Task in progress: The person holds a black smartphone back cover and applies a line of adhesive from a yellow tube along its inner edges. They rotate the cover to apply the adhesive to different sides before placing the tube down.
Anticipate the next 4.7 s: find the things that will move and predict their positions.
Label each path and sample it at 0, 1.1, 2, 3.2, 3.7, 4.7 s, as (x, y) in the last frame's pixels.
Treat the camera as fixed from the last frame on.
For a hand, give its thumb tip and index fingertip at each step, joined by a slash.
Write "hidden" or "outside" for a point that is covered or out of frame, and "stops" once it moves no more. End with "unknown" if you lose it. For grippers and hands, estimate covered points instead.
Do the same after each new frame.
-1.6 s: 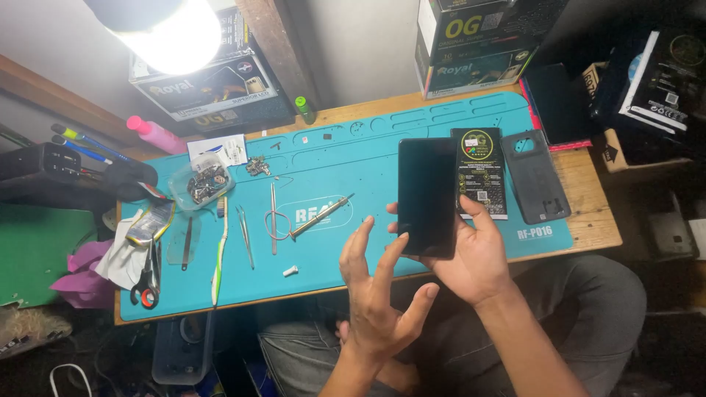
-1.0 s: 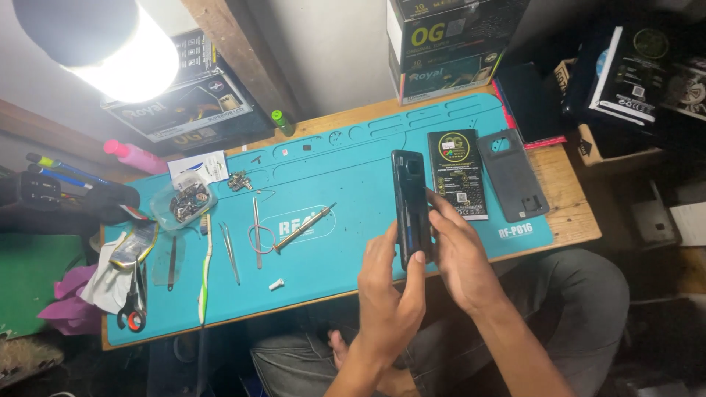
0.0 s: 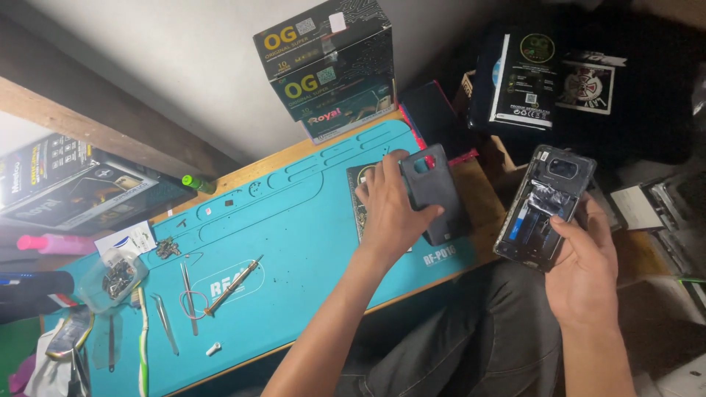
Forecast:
black smartphone back cover: (435, 195) (237, 287) (289, 270) (296, 265) (295, 267) (307, 255)
black smartphone body: (544, 207) (319, 269) (287, 274) (294, 268) (292, 270) (303, 259)
left hand: (439, 210)/(410, 160) (204, 304)/(242, 264) (288, 302)/(265, 274) (299, 294)/(272, 271) (301, 292)/(275, 270) (284, 308)/(294, 301)
right hand: (558, 220)/(569, 185) (329, 267)/(330, 232) (317, 257)/(309, 239) (329, 253)/(313, 238) (302, 270)/(302, 232) (306, 282)/(313, 218)

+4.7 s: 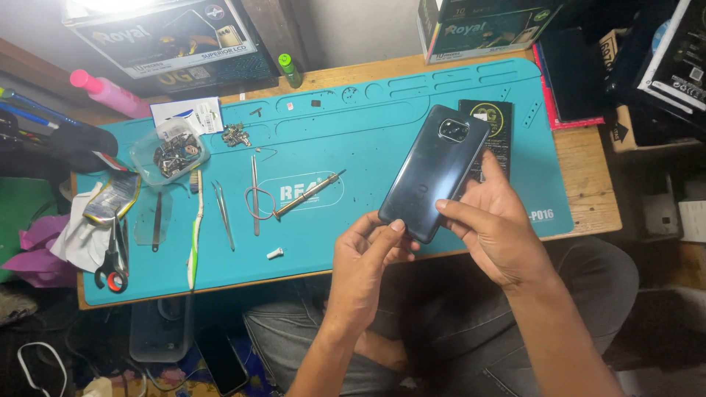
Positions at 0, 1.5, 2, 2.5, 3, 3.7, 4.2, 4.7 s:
black smartphone back cover: (435, 173) (442, 176) (430, 184) (431, 177) (418, 199) (410, 212) stops
black smartphone body: (435, 175) (437, 177) (425, 184) (431, 180) (418, 196) (410, 210) stops
left hand: (403, 222)/(405, 219) (408, 237)/(416, 228) (413, 234)/(415, 231) (419, 233)/(424, 223) (375, 178)/(382, 151) (401, 185)/(402, 165) (397, 189)/(407, 178) (404, 193)/(399, 157)
right hand: (437, 201)/(452, 134) (456, 192)/(458, 144) (445, 191)/(433, 152) (432, 194)/(450, 142) (428, 217)/(432, 155) (423, 233)/(409, 179) (427, 231)/(413, 185) (428, 231)/(421, 179)

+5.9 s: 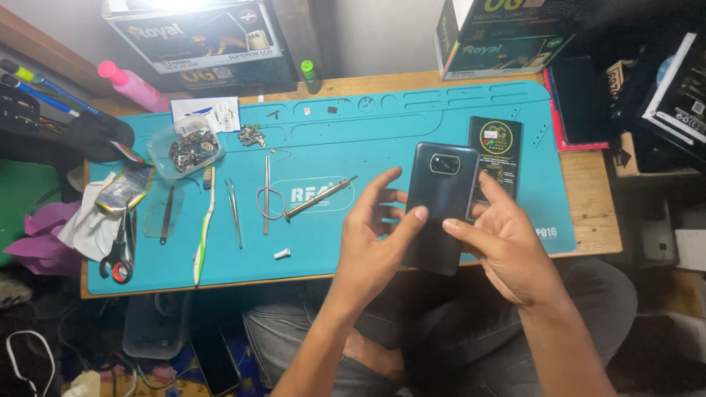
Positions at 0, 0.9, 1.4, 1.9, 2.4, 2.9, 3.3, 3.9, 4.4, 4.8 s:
black smartphone back cover: (440, 207) (455, 202) (461, 201) (456, 200) (456, 198) (470, 202) (491, 206) (413, 216) (397, 196) (415, 206)
black smartphone body: (440, 207) (451, 203) (455, 202) (451, 201) (451, 199) (462, 203) (477, 210) (492, 167) stops
left hand: (424, 211)/(397, 172) (447, 235)/(434, 189) (452, 237)/(439, 187) (448, 240)/(434, 189) (452, 240)/(431, 186) (475, 247)/(435, 193) (480, 238)/(461, 195) (402, 240)/(385, 215) (399, 237)/(392, 208) (154, 233)/(133, 221)
right hand: (443, 225)/(454, 163) (457, 224)/(478, 161) (477, 214)/(486, 166) (470, 222)/(485, 167) (474, 219)/(477, 162) (501, 202)/(484, 166) (548, 197)/(507, 166) (535, 136)/(529, 136) (444, 191)/(430, 161) (403, 195)/(388, 182)

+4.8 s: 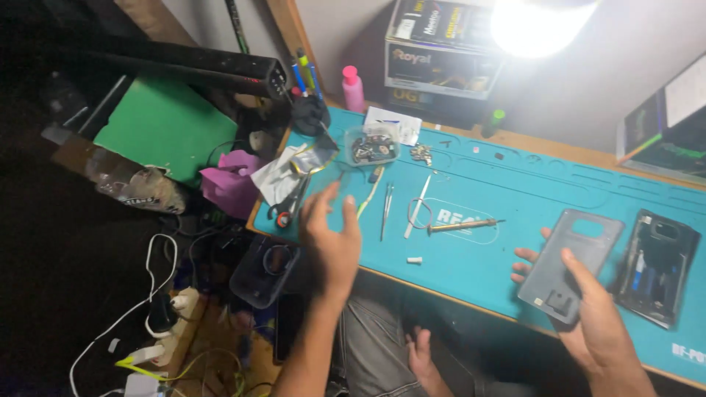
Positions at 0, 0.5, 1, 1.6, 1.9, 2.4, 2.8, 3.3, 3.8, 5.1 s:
black smartphone back cover: (570, 265) (542, 262) (563, 265) (613, 287) (629, 289) (623, 295) (622, 295) (607, 297) (573, 284) (554, 258)
yellow adhesive tube: (312, 158) (307, 141) (503, 258) (537, 273) (556, 266) (567, 250) (566, 251) (550, 260) (501, 249) (557, 290)
small white tube cap: hidden (276, 163) (457, 266) (482, 255) (494, 249) (565, 237) (565, 237) (565, 237) (565, 237) hidden
left hand: (345, 199)/(336, 183) (275, 167)/(277, 160) (460, 266)/(455, 268) (506, 262)/(496, 287) (477, 232)/(477, 275) (568, 293)/(592, 281) (555, 285)/(575, 276) (561, 290)/(571, 280) (510, 260)/(495, 229) (574, 304)/(577, 291)
right hand: (565, 250)/(544, 234) (526, 250)/(514, 230) (546, 259)/(523, 256) (589, 281)/(574, 261) (606, 276)/(595, 261) (579, 285)/(590, 254) (590, 283)/(593, 253) (578, 280)/(573, 257) (630, 269)/(546, 248) (582, 231)/(524, 236)

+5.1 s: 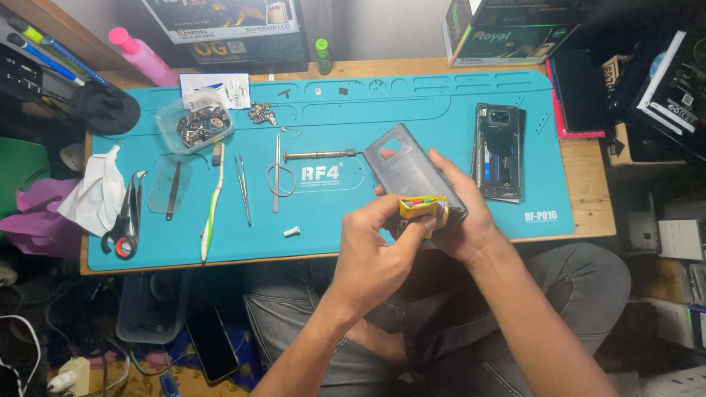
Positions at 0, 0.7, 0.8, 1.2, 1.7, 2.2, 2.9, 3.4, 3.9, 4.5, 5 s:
yellow adhesive tube: (421, 211) (424, 209) (424, 208) (421, 206) (422, 208) (417, 207) (406, 212) (422, 213) (427, 212) (425, 211) (421, 207)
right hand: (428, 144)/(386, 167) (429, 144)/(391, 163) (427, 144)/(390, 162) (420, 142)/(385, 163) (425, 145)/(389, 165) (428, 142)/(394, 161) (438, 149)/(395, 154) (432, 146)/(388, 165) (432, 144)/(386, 167) (428, 144)/(386, 164) (421, 142)/(385, 161)

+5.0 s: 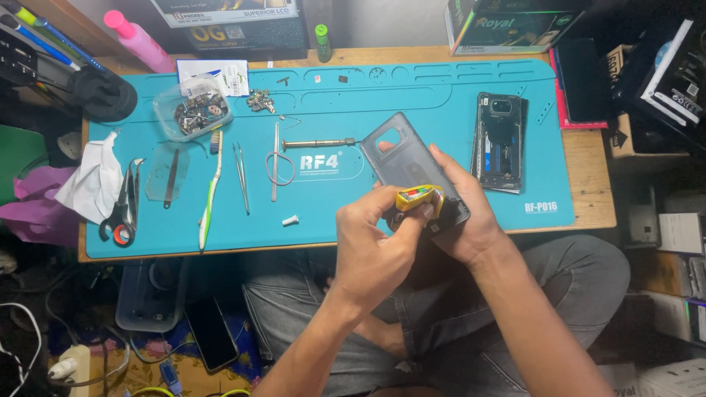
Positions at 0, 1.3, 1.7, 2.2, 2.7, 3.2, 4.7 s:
black smartphone back cover: (415, 172) (413, 172) (433, 172) (427, 176) (423, 164) stops
yellow adhesive tube: (418, 201) (415, 200) (393, 174) (389, 176) (404, 185) (419, 175) (369, 186)
left hand: (429, 206)/(433, 194) (424, 204)/(431, 195) (407, 184)/(400, 158) (385, 184)/(387, 165) (399, 197)/(392, 196) (419, 222)/(410, 212) (370, 203)/(363, 208)
right hand: (419, 135)/(383, 154) (422, 136)/(387, 156) (458, 124)/(411, 145) (447, 147)/(436, 148) (430, 163)/(417, 162) (429, 155)/(425, 145) (374, 209)/(373, 210)

